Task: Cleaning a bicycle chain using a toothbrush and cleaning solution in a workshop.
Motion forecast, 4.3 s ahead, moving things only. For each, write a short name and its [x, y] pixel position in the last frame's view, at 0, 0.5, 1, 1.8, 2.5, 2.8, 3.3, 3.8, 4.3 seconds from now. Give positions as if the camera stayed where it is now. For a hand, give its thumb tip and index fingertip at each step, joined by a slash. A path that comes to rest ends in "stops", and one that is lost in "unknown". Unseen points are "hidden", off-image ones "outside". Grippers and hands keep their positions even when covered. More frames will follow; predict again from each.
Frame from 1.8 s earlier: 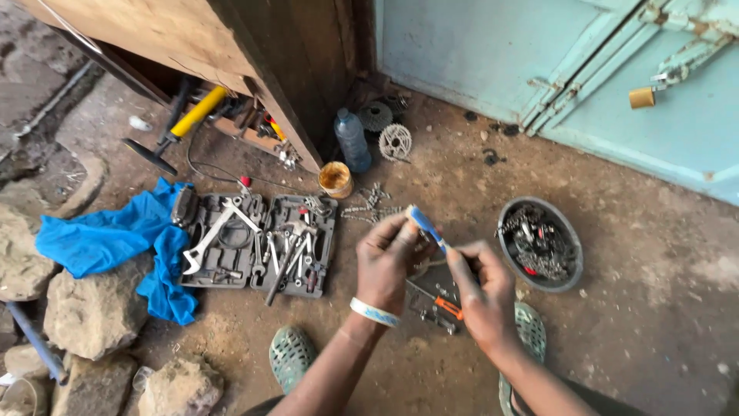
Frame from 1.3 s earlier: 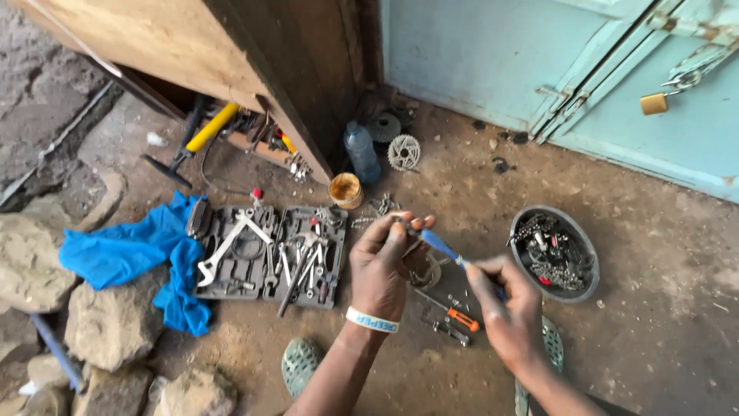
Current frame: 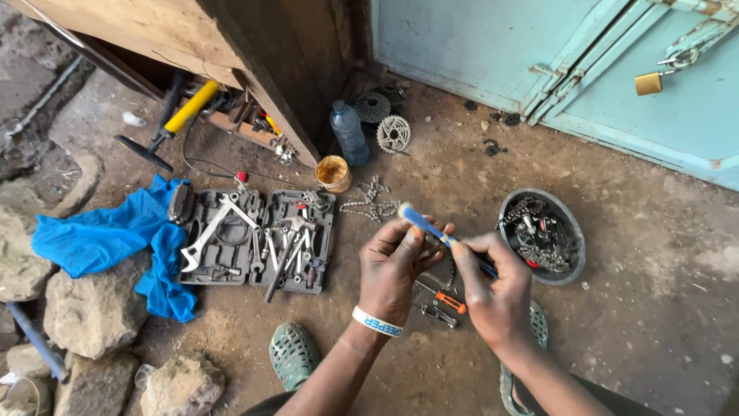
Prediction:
blue toothbrush: [446, 239] [455, 251] [454, 246] [479, 239] [441, 254] [443, 246] [447, 233] [452, 217] [444, 246]
dark bicycle chain: [432, 240] [404, 218] [404, 216] [433, 236] [407, 227] [402, 224] [405, 223] [402, 225] [410, 236]
left hand: [422, 228]/[430, 223] [395, 210]/[399, 199] [395, 209]/[401, 201] [422, 225]/[412, 216] [393, 206]/[401, 204] [389, 207]/[398, 205] [386, 214]/[397, 209] [388, 215]/[394, 211] [406, 226]/[411, 226]
right hand: [458, 246]/[454, 254] [469, 259]/[466, 271] [467, 254]/[465, 264] [451, 250]/[454, 256] [452, 262]/[454, 266] [420, 259]/[426, 258] [427, 266]/[427, 271] [462, 227]/[458, 227] [458, 256]/[456, 263]

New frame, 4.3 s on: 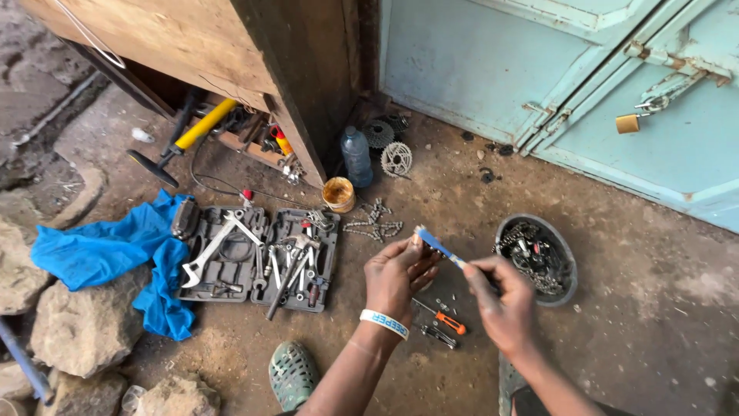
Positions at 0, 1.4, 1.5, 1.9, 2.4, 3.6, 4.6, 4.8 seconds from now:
blue toothbrush: [456, 260] [451, 257] [461, 262] [453, 259] [481, 257] [441, 259] [461, 265] [431, 275]
dark bicycle chain: [425, 250] [420, 247] [421, 244] [426, 250] [412, 231] [405, 239] stops
left hand: [421, 241]/[426, 240] [413, 239]/[421, 226] [414, 236]/[423, 230] [423, 248]/[433, 236] [395, 220]/[406, 218] [394, 226]/[409, 227] [374, 219]/[394, 218] [383, 220]/[404, 221]
right hand: [469, 269]/[467, 277] [465, 265]/[461, 272] [477, 271]/[473, 279] [469, 268]/[465, 276] [494, 265]/[492, 269] [453, 266]/[455, 275] [467, 269]/[474, 269] [435, 278]/[437, 272]

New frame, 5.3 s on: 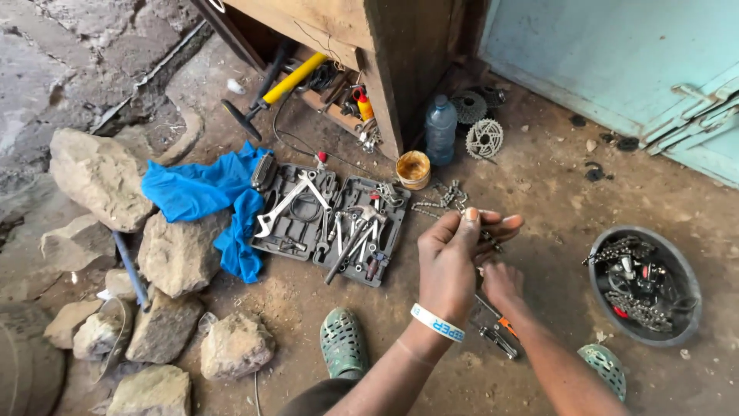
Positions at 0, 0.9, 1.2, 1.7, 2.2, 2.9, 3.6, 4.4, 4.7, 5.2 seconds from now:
blue toothbrush: [512, 271] [542, 276] [546, 278] [552, 268] [553, 277] [538, 260] [553, 264] [562, 265] [564, 265] [590, 247]
dark bicycle chain: [490, 239] [500, 239] [511, 240] [521, 232] [524, 236] [527, 238] [538, 243] [562, 270] [568, 275] [523, 242]
left hand: [476, 210]/[499, 215] [491, 218]/[519, 227] [502, 223]/[531, 234] [503, 202]/[534, 209] [497, 202]/[529, 213] [521, 213]/[553, 209] [536, 223]/[567, 218] [561, 252]/[589, 241] [568, 260]/[593, 246] [502, 213]/[532, 205]
right hand: [486, 265]/[488, 278] [555, 292]/[550, 299] [557, 291]/[552, 299] [568, 278]/[560, 282] [568, 288]/[566, 300] [550, 272]/[546, 287] [565, 276]/[579, 303] [575, 279]/[590, 304] [576, 280]/[589, 304] [577, 284]/[584, 261]

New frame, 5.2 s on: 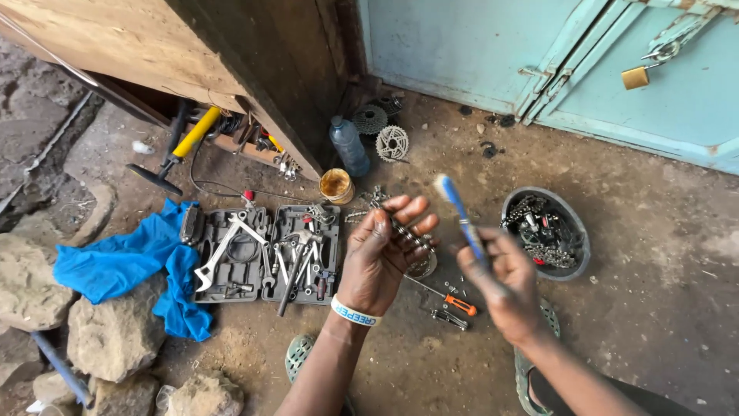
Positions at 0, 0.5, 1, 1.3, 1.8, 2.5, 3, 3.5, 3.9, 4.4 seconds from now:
blue toothbrush: [465, 224] [447, 243] [458, 235] [440, 245] [432, 240] [445, 250] [447, 258] [426, 262] [438, 252] [426, 249]
dark bicycle chain: [408, 235] [407, 248] [430, 236] [390, 214] [403, 220] [403, 222] [372, 220] [367, 225] [365, 226] [392, 221]
left hand: [383, 216]/[408, 203] [383, 223]/[406, 212] [411, 227]/[418, 219] [385, 215]/[400, 204] [399, 218]/[412, 206] [384, 213]/[396, 203] [348, 204]/[361, 195] [357, 214]/[375, 206] [339, 211]/[352, 201] [384, 219]/[393, 212]
right hand: [463, 257]/[465, 237] [436, 267]/[441, 263] [452, 248]/[464, 254] [448, 255]/[445, 248] [441, 251]/[441, 268] [454, 260]/[451, 274] [451, 266]/[454, 276] [428, 265]/[434, 260] [446, 251]/[444, 249] [436, 262]/[440, 270]

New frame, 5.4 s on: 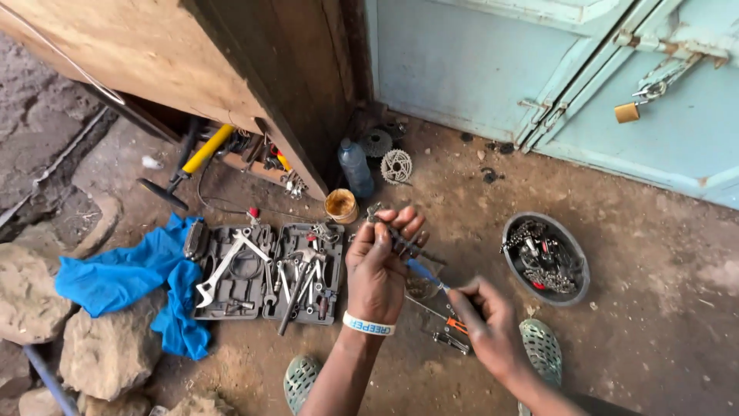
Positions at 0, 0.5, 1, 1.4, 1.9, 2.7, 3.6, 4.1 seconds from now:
blue toothbrush: [442, 287] [470, 262] [453, 269] [438, 272] [438, 260] [434, 281] [438, 272] [458, 279]
dark bicycle chain: [406, 244] [415, 255] [419, 253] [402, 239] [427, 254] [401, 243] [406, 243] [391, 239]
left hand: [383, 226]/[393, 217] [389, 234]/[400, 223] [399, 238]/[417, 233] [390, 235]/[409, 230] [419, 247]/[435, 239] [389, 237]/[406, 230] [401, 242]/[414, 232] [362, 225]/[373, 218]
right hand: [451, 295]/[458, 308] [448, 275]/[447, 279] [437, 277]/[449, 300] [452, 281]/[451, 290] [451, 268]/[468, 290] [448, 289]/[462, 312] [452, 282]/[460, 300] [470, 286]/[479, 306]

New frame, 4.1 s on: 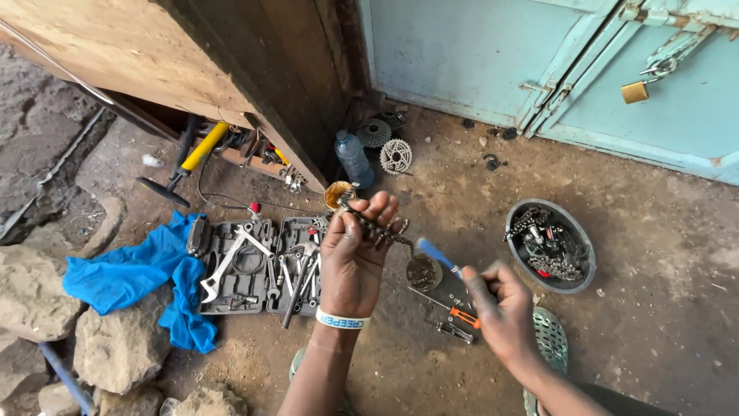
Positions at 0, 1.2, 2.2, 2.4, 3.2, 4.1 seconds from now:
blue toothbrush: [455, 269] [425, 250] [445, 266] [450, 280] [431, 265] [434, 267]
dark bicycle chain: [382, 231] [385, 234] [367, 238] [375, 245] [369, 253] [394, 246]
left hand: [352, 218]/[364, 210] [371, 218]/[391, 214] [330, 219]/[352, 220] [346, 218]/[368, 217] [358, 223]/[378, 227] [381, 226]/[395, 228]
right hand: [467, 276]/[477, 296] [426, 266]/[415, 273] [448, 272]/[450, 288] [454, 288]/[461, 290] [434, 263]/[440, 267] [442, 281]/[447, 283]

